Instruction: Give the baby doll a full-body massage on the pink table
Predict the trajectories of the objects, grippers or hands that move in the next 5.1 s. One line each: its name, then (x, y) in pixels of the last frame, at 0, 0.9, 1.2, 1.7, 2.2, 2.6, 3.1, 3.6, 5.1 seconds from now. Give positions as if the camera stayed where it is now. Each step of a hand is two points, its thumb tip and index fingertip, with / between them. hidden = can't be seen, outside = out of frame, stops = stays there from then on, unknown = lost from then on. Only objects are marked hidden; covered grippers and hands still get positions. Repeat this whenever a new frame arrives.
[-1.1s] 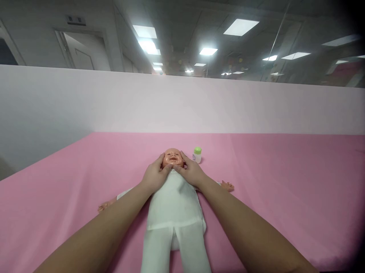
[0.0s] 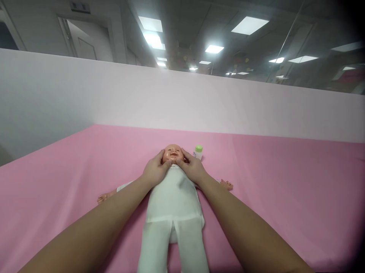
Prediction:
left hand: (171, 159)/(167, 150) (170, 159)/(166, 149) (164, 154)/(163, 150) (172, 161)/(166, 150) (169, 156)/(166, 150) (173, 161)/(166, 149) (169, 155)/(166, 149) (172, 160)/(168, 151) (172, 165)/(163, 161)
right hand: (177, 160)/(181, 148) (176, 160)/(177, 153) (181, 155)/(180, 152) (175, 161)/(179, 150) (179, 157)/(180, 151) (174, 162)/(179, 150) (179, 157)/(180, 150) (176, 160)/(178, 150) (179, 164)/(181, 160)

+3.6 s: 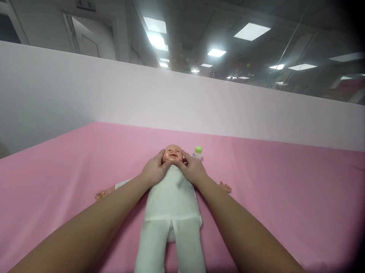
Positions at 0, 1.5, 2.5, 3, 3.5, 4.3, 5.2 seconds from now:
baby doll in white outfit: (172, 196) (173, 196) (173, 195) (167, 175) (169, 180) stops
left hand: (171, 160)/(168, 151) (172, 165)/(163, 160) (176, 174)/(161, 159) (173, 162)/(164, 156) (198, 135)/(197, 144) (167, 141)/(177, 147) (158, 145)/(175, 151)
right hand: (175, 160)/(178, 150) (179, 165)/(181, 160) (178, 167)/(181, 167) (188, 154)/(186, 151) (191, 156)/(196, 143) (192, 154)/(194, 143) (152, 180)/(160, 157)

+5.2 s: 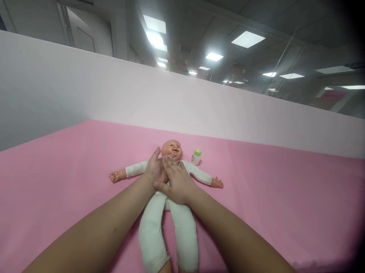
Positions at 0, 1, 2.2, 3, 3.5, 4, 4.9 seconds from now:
left hand: (159, 147)/(177, 153) (156, 147)/(173, 153) (159, 148)/(176, 153) (156, 146)/(176, 150) (153, 144)/(171, 149) (160, 167)/(151, 176) (158, 165)/(156, 172)
right hand: (155, 183)/(162, 159) (154, 190)/(160, 171) (153, 189)/(161, 162) (157, 182)/(163, 159) (152, 189)/(154, 163) (184, 165)/(187, 169) (183, 167)/(186, 171)

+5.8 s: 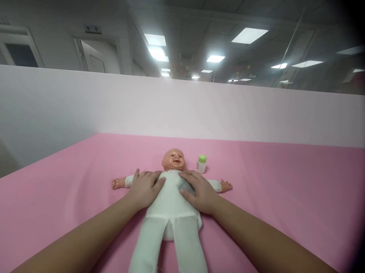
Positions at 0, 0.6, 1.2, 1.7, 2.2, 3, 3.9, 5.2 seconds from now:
left hand: (165, 177)/(164, 175) (163, 177)/(164, 173) (173, 204)/(183, 194) (179, 202)/(184, 182) (166, 180)/(168, 172) (163, 181)/(167, 172) (191, 238)/(194, 232) (163, 181)/(167, 175)
right hand: (181, 191)/(179, 174) (171, 252)/(155, 217) (186, 180)/(179, 172) (186, 181)/(180, 173) (180, 206)/(169, 193) (175, 206)/(169, 184) (189, 177)/(182, 174) (162, 244)/(153, 231)

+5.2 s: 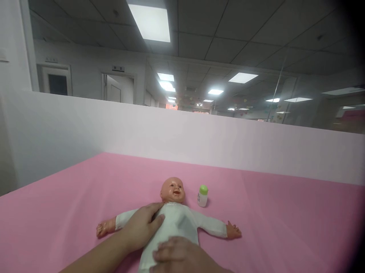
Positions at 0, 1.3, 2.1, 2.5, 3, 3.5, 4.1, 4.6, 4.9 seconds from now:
baby doll in white outfit: (171, 235) (170, 226) (171, 236) (172, 236) (173, 234) (173, 232) stops
left hand: (164, 214)/(169, 206) (180, 253)/(190, 242) (165, 211)/(168, 203) (165, 210)/(169, 204) (166, 211)/(170, 204) (141, 221)/(151, 213) (136, 199)/(133, 183) (134, 192)/(136, 186) (135, 190)/(135, 192)
right hand: outside (184, 216)/(182, 213) outside/(164, 256) (173, 260)/(166, 229) (186, 217)/(184, 205) (199, 221)/(191, 217) (224, 225)/(225, 215) (222, 209)/(222, 202) (220, 201)/(222, 207)

